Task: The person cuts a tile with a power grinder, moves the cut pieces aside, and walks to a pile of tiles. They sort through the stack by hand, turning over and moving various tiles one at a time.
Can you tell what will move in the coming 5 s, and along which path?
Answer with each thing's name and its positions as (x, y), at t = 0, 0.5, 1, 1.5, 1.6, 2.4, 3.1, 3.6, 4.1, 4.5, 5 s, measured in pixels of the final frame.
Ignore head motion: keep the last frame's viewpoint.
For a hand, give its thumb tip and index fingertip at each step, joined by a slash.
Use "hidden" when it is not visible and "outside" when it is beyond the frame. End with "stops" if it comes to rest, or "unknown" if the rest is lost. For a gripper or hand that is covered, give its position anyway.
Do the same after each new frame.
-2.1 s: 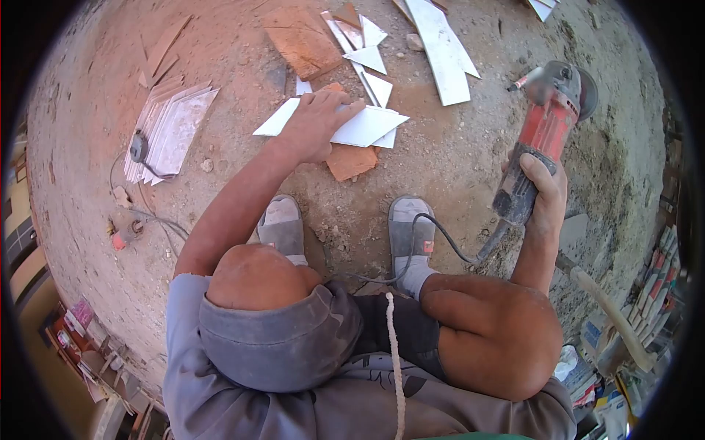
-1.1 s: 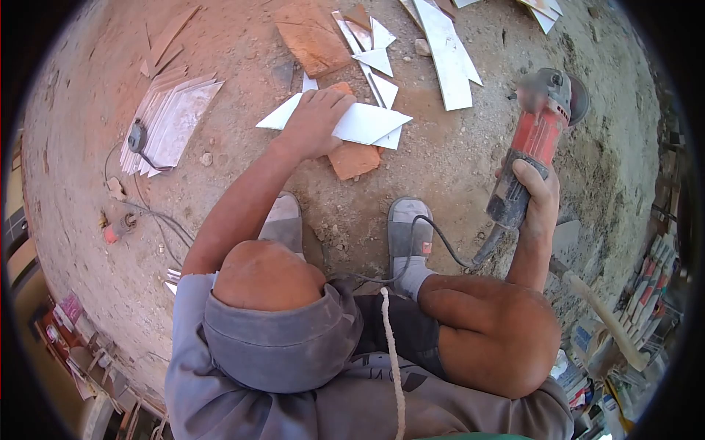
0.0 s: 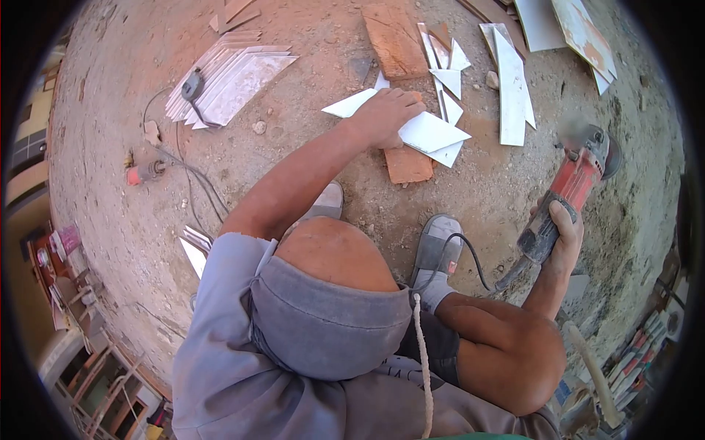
red angle grinder: (569, 189) (566, 186) (565, 186) (567, 187) (570, 187) (536, 169) (556, 199) (559, 225) (563, 230) (563, 242) (566, 230)
clean white mitred tile strip: (398, 120) (394, 120) (395, 120) (408, 122) (410, 122) (420, 123) (425, 131) (422, 134) (464, 145) (503, 147) (624, 109)
chipped white pointed tile strip: (446, 154) (446, 154) (446, 154) (446, 154) (446, 154) (445, 153) (445, 153) (439, 135) (454, 151) (487, 150) (604, 106)
left hand: (398, 139)/(422, 109) (396, 139)/(421, 108) (397, 138)/(421, 108) (401, 139)/(424, 109) (400, 140)/(426, 109) (514, 184)/(512, 144) (375, 135)/(401, 92) (381, 166)/(377, 130) (423, 188)/(410, 180) (451, 194)/(439, 178) (534, 148)/(506, 79)
right hand: (558, 203)/(551, 195) (553, 204)/(547, 193) (553, 202)/(548, 194) (554, 203)/(549, 194) (555, 202)/(551, 195) (511, 192)/(516, 177) (532, 210)/(551, 220) (533, 226)/(549, 242) (532, 236)/(548, 248) (527, 255)/(541, 265) (528, 260)/(528, 251)

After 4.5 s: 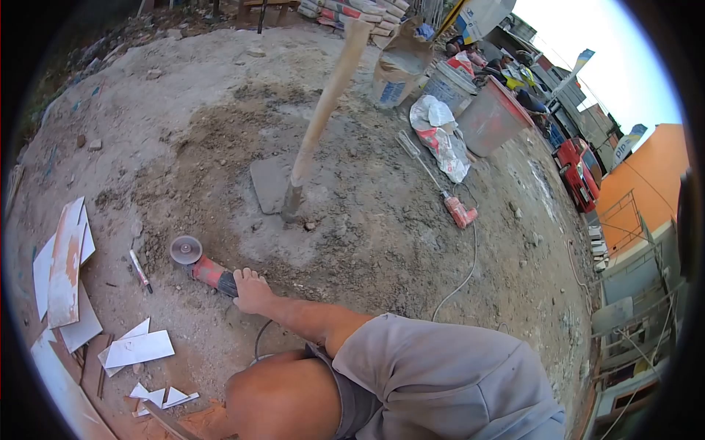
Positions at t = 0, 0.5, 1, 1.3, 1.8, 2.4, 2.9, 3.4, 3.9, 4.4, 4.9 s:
clean white mitred tile strip: (167, 421) outside hidden hidden hidden hidden hidden hidden hidden hidden hidden
chipped white pointed tile strip: (176, 422) outside hidden hidden hidden (142, 351) (137, 351) (143, 357) (158, 347) (125, 311) (113, 304)
bunch of white tile offcut strips: (137, 349) (137, 349) (137, 349) (137, 349) (137, 349) (137, 349) (137, 349) (127, 361) (123, 331) (129, 302) (117, 301)
left hand: (212, 435)/(212, 429) outside unknown
right hand: (238, 299)/(241, 274) (215, 371)/(217, 351) unknown

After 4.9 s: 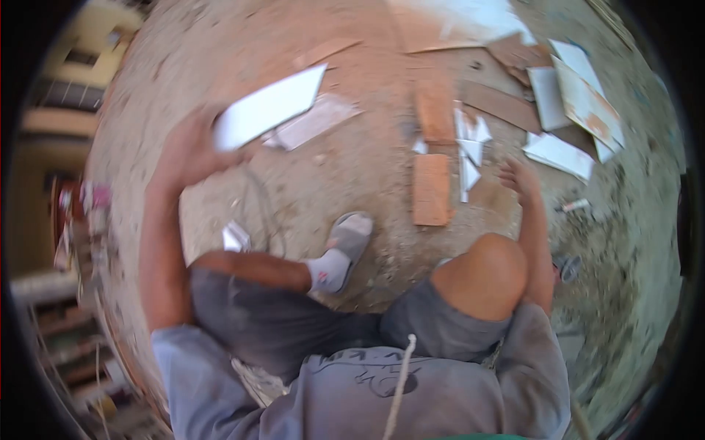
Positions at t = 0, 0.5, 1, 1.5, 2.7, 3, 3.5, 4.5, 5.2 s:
clean white mitred tile strip: (268, 109) (202, 248) (230, 258) (232, 254) (224, 256) (225, 255) (224, 256) (231, 253) (233, 250)
left hand: (245, 153)/(226, 110) (216, 270)/(197, 263) (244, 276)/(228, 274) (250, 275)/(223, 264) (242, 275)/(232, 261) (242, 275)/(231, 262) (242, 275)/(230, 262) (249, 272)/(230, 265) (252, 273)/(222, 260)
right hand: (507, 157)/(504, 161) (550, 154)/(549, 155) (470, 180)/(478, 167) (529, 203)/(535, 193) (529, 219)/(538, 211) (531, 217)/(539, 210) (529, 216)/(538, 208) (530, 220)/(537, 212) (528, 215)/(535, 205)

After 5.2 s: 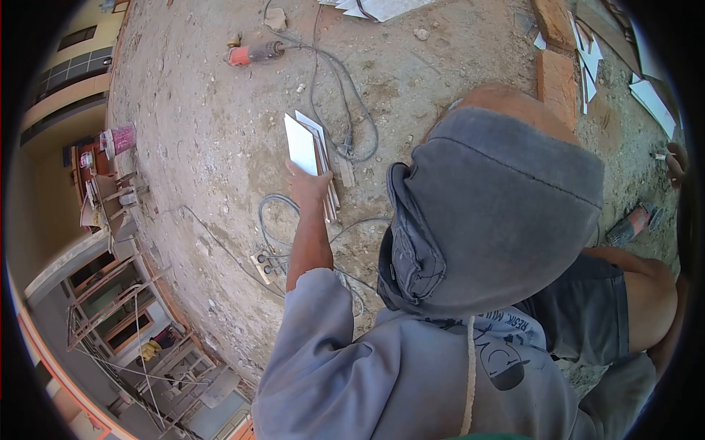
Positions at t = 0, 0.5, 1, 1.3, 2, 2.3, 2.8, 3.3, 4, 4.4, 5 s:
left hand: (329, 175)/(284, 161) (328, 174)/(287, 161) (324, 171)/(298, 165) (324, 171)/(298, 166) (324, 171)/(298, 167) (324, 171)/(297, 167) (324, 171)/(297, 168) (327, 171)/(292, 166) (327, 174)/(289, 164) (326, 175)/(296, 162) (331, 112)/(297, 99)

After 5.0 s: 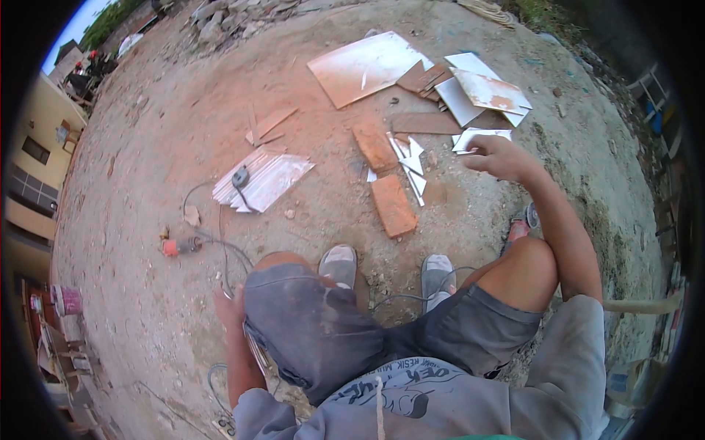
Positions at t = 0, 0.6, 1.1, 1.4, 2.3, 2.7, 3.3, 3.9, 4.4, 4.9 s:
left hand: (241, 289)/(217, 282) (320, 153)/(306, 121) (304, 159)/(290, 134) (334, 163)/(323, 140) (347, 156)/(335, 132) (347, 156)/(334, 131) (344, 154)/(332, 130) stops
right hand: (467, 162)/(470, 150) (422, 195)/(421, 172) (455, 170)/(456, 154) (457, 171)/(457, 156) (458, 173)/(460, 161) stops

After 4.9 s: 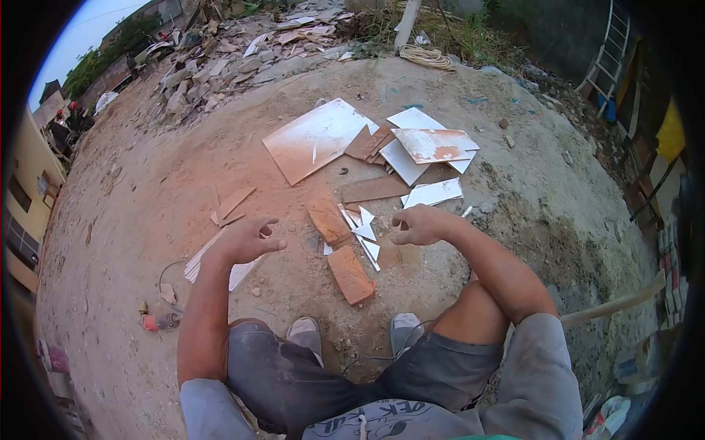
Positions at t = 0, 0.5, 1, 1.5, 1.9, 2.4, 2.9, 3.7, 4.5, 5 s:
large white tile with worn orange patches: (435, 145) (435, 145) (435, 145) (435, 143) (429, 150) (398, 205) (422, 240) (424, 246) (423, 241) (441, 242)
left hand: (283, 246)/(272, 221) (315, 225)/(302, 206) (392, 169)/(379, 169) (417, 151)/(417, 156) (416, 168)/(414, 169) (387, 241)/(387, 238) (393, 292)/(389, 289) (398, 296)/(390, 295) (400, 295)/(394, 294) (415, 295)/(404, 291)
right hand: (394, 244)/(399, 228) (381, 256)/(381, 236) (427, 274)/(427, 252) (472, 251)/(473, 236) (466, 263)/(471, 243) (455, 276)/(460, 260) (418, 257)/(420, 228) (435, 261)/(431, 229) (416, 276)/(421, 230) (421, 267)/(426, 238)

